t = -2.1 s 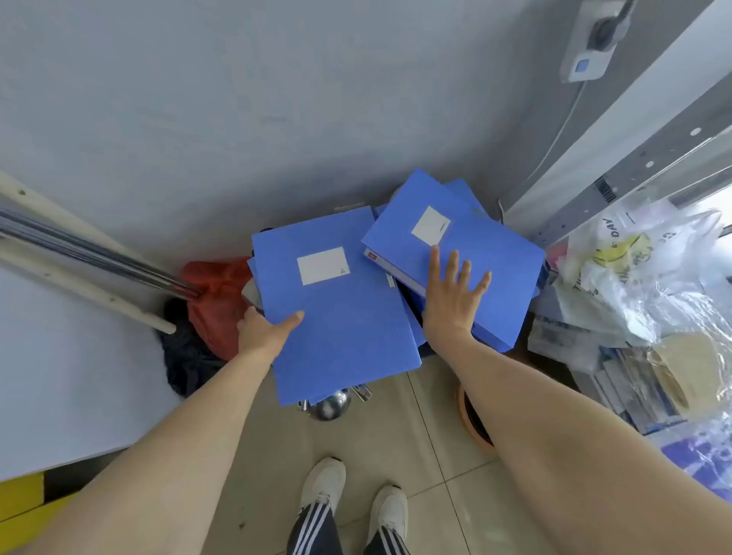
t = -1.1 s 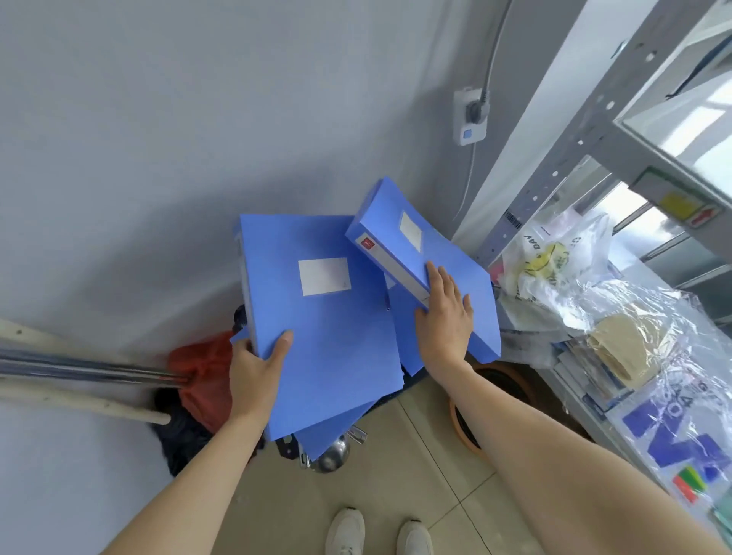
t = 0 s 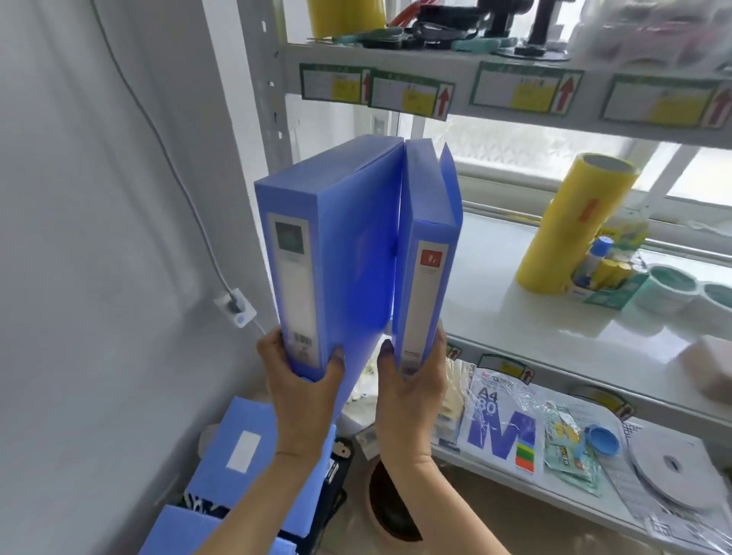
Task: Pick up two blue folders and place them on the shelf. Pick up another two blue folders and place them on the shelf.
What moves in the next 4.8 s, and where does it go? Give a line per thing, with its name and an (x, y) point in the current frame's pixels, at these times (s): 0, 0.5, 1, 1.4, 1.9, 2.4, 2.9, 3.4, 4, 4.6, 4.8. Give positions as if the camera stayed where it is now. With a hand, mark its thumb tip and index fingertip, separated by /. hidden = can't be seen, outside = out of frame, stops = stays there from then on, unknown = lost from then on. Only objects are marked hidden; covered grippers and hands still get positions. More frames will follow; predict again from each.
thick blue box folder with green logo: (332, 257) (383, 194) (382, 195) (368, 195) (368, 193) (368, 214) stops
thin blue box folder with red logo: (427, 257) (454, 182) (445, 179) (426, 189) (414, 193) (298, 363) stops
thick blue box folder with green logo: (189, 536) (189, 536) (189, 536) (189, 536) (189, 536) (189, 536) (189, 536) outside outside outside outside
thick blue box folder with green logo: (254, 460) (254, 460) (254, 460) (254, 460) (254, 460) (254, 460) (254, 460) (254, 460) (277, 449) (271, 440) (264, 427)
left hand: (340, 348)/(299, 329) (398, 252)/(368, 233) (395, 245)/(368, 224) (391, 269)/(362, 245) (392, 267)/(358, 239) (340, 299)/(326, 297) outside outside outside outside outside
right hand: (387, 341)/(431, 307) (403, 249)/(438, 223) (397, 241)/(432, 213) (389, 266)/(422, 240) (386, 267)/(424, 246) (369, 308)/(382, 300) (266, 485)/(272, 462) (270, 527)/(245, 487) (287, 521)/(255, 483) (291, 482)/(267, 451) (291, 461)/(270, 425)

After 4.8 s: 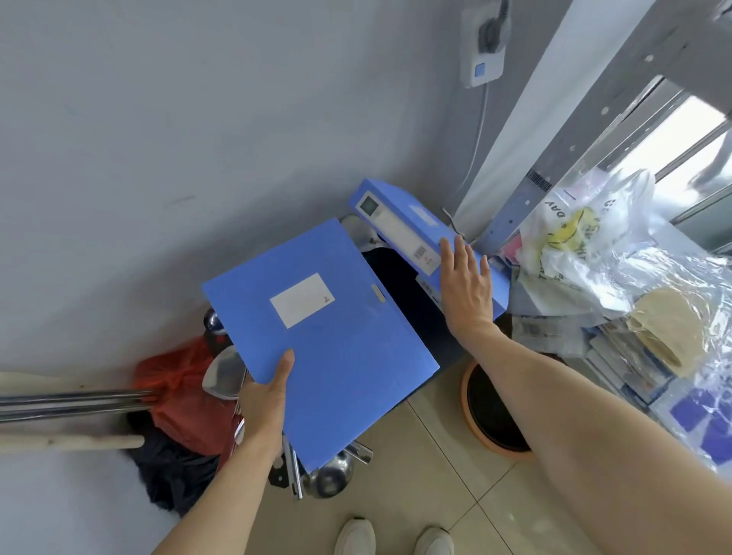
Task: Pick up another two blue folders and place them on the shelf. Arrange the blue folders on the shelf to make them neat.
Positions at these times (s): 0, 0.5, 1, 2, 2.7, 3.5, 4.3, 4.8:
thick blue box folder with green logo: (320, 338) (418, 231) hidden hidden hidden outside outside hidden
thick blue box folder with green logo: (423, 246) (514, 116) hidden hidden hidden hidden outside hidden
left hand: (292, 353)/(288, 356) (339, 275)/(316, 293) (624, 184)/(476, 181) unknown
right hand: (451, 298)/(449, 243) (515, 257)/(516, 175) unknown

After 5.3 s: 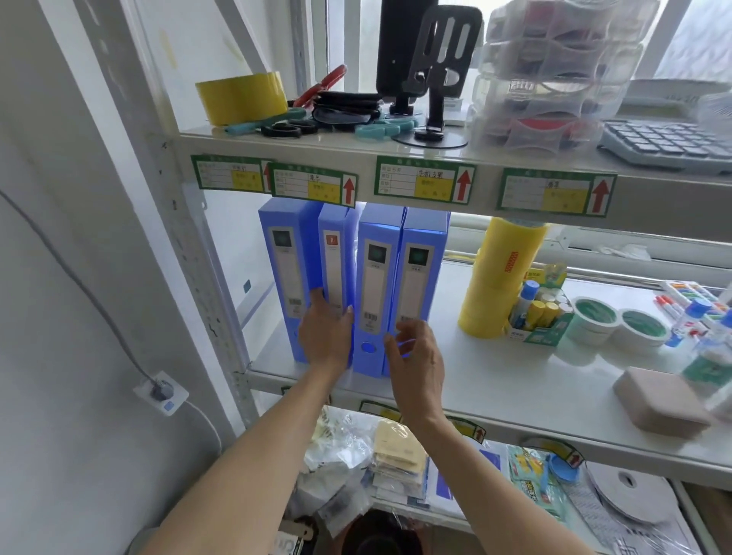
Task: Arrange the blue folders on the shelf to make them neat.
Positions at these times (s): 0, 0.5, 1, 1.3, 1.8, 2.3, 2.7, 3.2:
left hand: (349, 303)/(325, 295) (327, 312)/(305, 300) (325, 319)/(296, 306) (325, 327)/(295, 308) (331, 326)/(299, 301) (327, 321)/(298, 303) (329, 322)/(299, 303) (330, 330)/(299, 303)
right hand: (388, 334)/(397, 328) (390, 342)/(397, 339) (409, 353)/(417, 355) (408, 353)/(418, 353) (395, 352)/(431, 314) (403, 354)/(412, 317) (404, 357)/(411, 321) (404, 357)/(433, 318)

